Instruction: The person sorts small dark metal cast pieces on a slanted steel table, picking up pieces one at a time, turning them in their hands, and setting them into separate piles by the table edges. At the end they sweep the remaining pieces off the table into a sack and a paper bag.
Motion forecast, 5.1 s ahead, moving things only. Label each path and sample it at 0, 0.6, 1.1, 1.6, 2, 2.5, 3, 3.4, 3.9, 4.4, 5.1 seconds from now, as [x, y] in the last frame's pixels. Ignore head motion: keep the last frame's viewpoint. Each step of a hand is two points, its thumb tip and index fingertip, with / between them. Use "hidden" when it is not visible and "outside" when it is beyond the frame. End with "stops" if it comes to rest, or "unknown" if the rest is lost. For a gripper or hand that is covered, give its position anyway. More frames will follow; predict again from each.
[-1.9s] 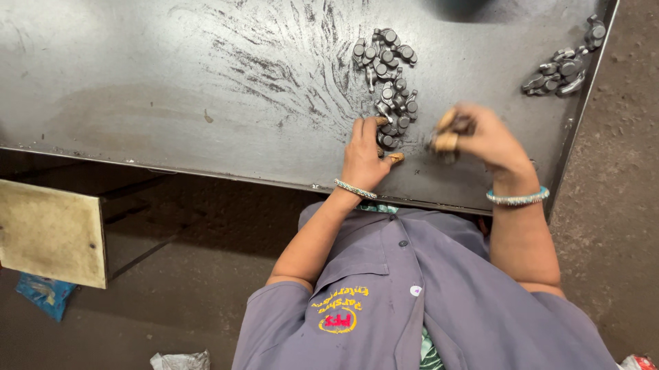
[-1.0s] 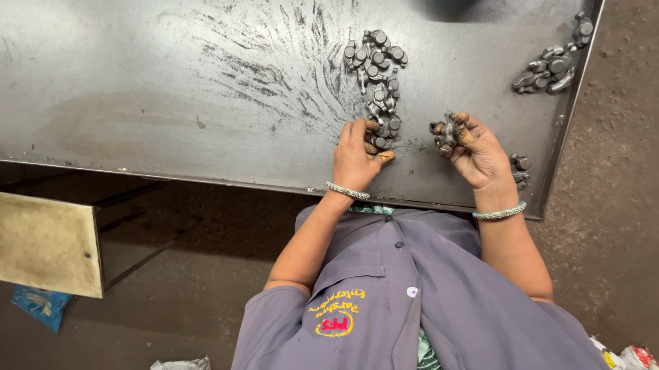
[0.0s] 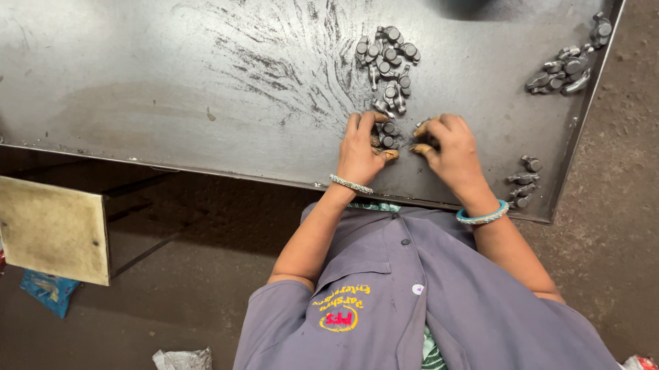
small metal cast piece: hidden hidden [403, 103] [429, 123] hidden hidden hidden hidden hidden hidden hidden
small metal cast piece: hidden hidden hidden hidden hidden hidden hidden hidden [419, 107] [455, 122] hidden
left hand: [387, 152]/[378, 118] [391, 155]/[386, 125] [386, 148]/[365, 101] [394, 147]/[377, 107] [394, 132]/[379, 104] [377, 113]/[371, 101] [381, 120]/[380, 114] [397, 130]/[395, 123] [381, 122]/[377, 109] [386, 120]/[381, 110] [387, 110]/[373, 60]
right hand: [418, 147]/[425, 132] [440, 146]/[437, 130] [404, 115]/[404, 85] [432, 129]/[441, 111] [428, 161]/[424, 149] [400, 151]/[402, 116] [411, 136]/[422, 109] [427, 137]/[433, 127] [407, 115]/[421, 100] [468, 119]/[460, 108] [442, 106]/[460, 79]

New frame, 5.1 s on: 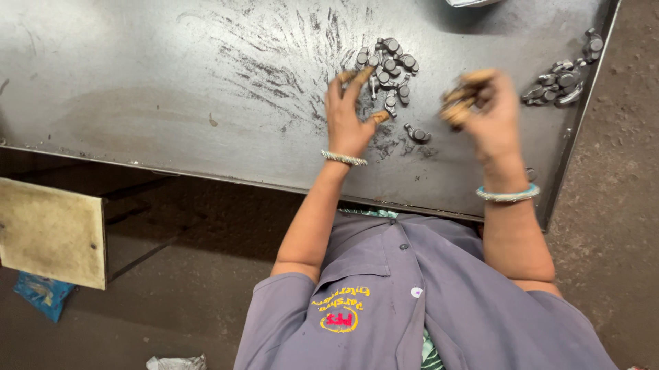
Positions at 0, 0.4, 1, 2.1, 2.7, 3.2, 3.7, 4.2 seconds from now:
heap of small metal cast pieces: [387, 67] [393, 71] [397, 101] [390, 118] [389, 114] [389, 114] [389, 114] [395, 120]
small metal cast piece: hidden hidden [413, 75] [413, 75] [418, 89] [426, 133] hidden hidden
left hand: [386, 118]/[373, 69] [377, 103]/[398, 30] [384, 134]/[394, 71] [383, 150]/[373, 99] [376, 146]/[364, 104] [378, 144]/[365, 102] [379, 144]/[364, 101] [403, 146]/[394, 112]
right hand: [440, 115]/[457, 89] [433, 137]/[439, 124] [449, 129]/[449, 115] [446, 132]/[437, 123] [419, 99]/[425, 82] [435, 136]/[432, 125] [427, 119]/[427, 96] [446, 131]/[443, 126]

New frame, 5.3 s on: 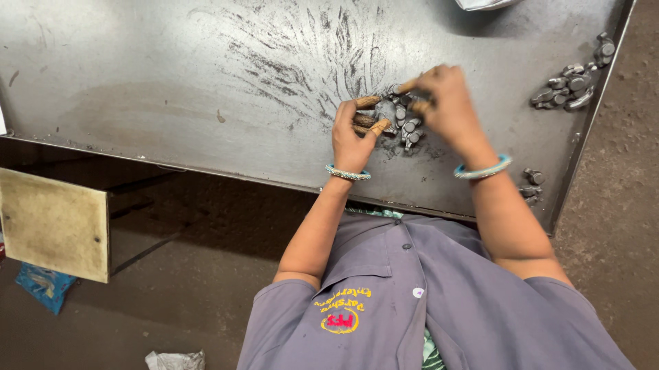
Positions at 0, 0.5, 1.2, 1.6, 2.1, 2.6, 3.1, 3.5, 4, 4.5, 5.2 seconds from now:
small metal cast piece: [408, 101] [447, 125] hidden hidden hidden hidden hidden hidden hidden hidden hidden
small metal cast piece: hidden [397, 91] [395, 88] [413, 121] [421, 137] [596, 54] [566, 53] stops
small metal cast piece: hidden hidden hidden hidden hidden hidden [398, 122] [446, 110] [463, 133] hidden hidden
left hand: [386, 122]/[373, 101] [389, 120]/[378, 101] [387, 100]/[384, 79] [400, 128]/[393, 106] [412, 143]/[404, 120] [380, 141]/[366, 108] [368, 141]/[364, 112] [384, 141]/[378, 110] [386, 131]/[380, 104] [393, 133]/[386, 113] [412, 145]/[417, 133]
right hand: [420, 99]/[414, 81] [452, 124]/[451, 116] [519, 71]/[519, 61] [427, 134]/[425, 108] [433, 140]/[432, 125] [597, 68]/[618, 53] [391, 134]/[394, 111] [444, 120]/[462, 100] [471, 144]/[470, 123] [504, 89]/[518, 73] [432, 151]/[429, 144]

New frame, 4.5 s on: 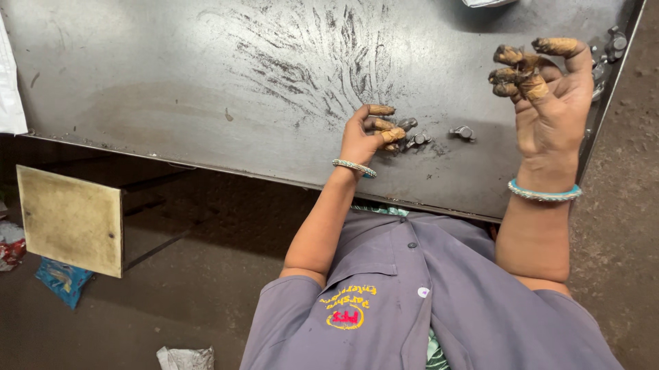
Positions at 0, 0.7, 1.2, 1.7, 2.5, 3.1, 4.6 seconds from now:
small metal cast piece: [417, 141] [417, 141] [417, 141] [417, 141] [425, 143] [431, 151] hidden
left hand: [399, 132]/[392, 111] [419, 143]/[424, 131] [413, 147]/[398, 125] [417, 150]/[406, 124] [413, 146]/[408, 126] [422, 137]/[423, 130] [517, 80]/[611, 15]
right hand: [511, 85]/[525, 68] [438, 149]/[435, 142] [467, 132]/[479, 107] [479, 144]/[493, 129] [462, 133]/[457, 109] [448, 142]/[444, 141] [501, 100]/[568, 57]

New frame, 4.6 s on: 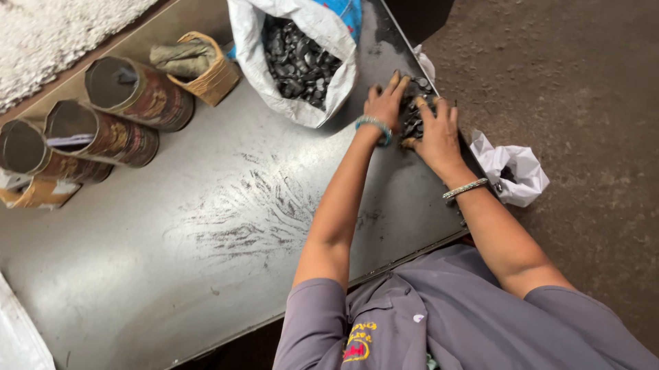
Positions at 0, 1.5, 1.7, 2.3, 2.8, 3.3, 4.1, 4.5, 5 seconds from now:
bunch of dark metal cast pieces: [414, 111] [403, 177] [412, 177] [430, 179] [518, 166] [601, 203] hidden hidden hidden
dirty gray wadded rag: [183, 59] hidden hidden hidden hidden hidden hidden hidden [207, 62]
left hand: [399, 128]/[415, 64] [414, 182]/[401, 143] [415, 182]/[403, 147] [432, 196]/[432, 167] [436, 224]/[421, 195] [425, 233]/[404, 206] [433, 229]/[415, 207] [425, 226]/[405, 208] [389, 236]/[373, 231]
right hand: [404, 144]/[417, 96] [402, 177]/[393, 158] [418, 152]/[400, 151] [437, 159]/[412, 160] [546, 153]/[511, 140] [634, 190]/[605, 174] [563, 163]/[560, 160] [509, 116]/[510, 109] [215, 72]/[204, 58]

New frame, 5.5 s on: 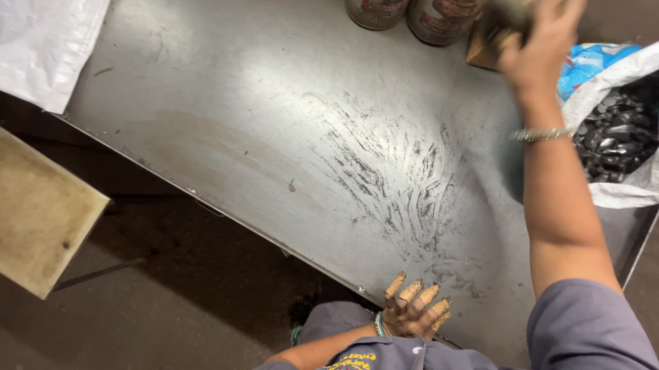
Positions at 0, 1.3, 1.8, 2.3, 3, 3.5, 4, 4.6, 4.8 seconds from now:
dirty gray wadded rag: hidden [361, 192] [323, 205] [307, 34] [443, 241] [439, 245] [466, 120] [312, 204] [263, 207]
left hand: [442, 314]/[441, 300] [352, 268]/[331, 235] [356, 274]/[323, 246] [359, 283]/[323, 256] [356, 279]/[326, 236] [349, 267]/[324, 227] [343, 265]/[316, 242] [313, 268]/[288, 227] [257, 290]/[227, 247]

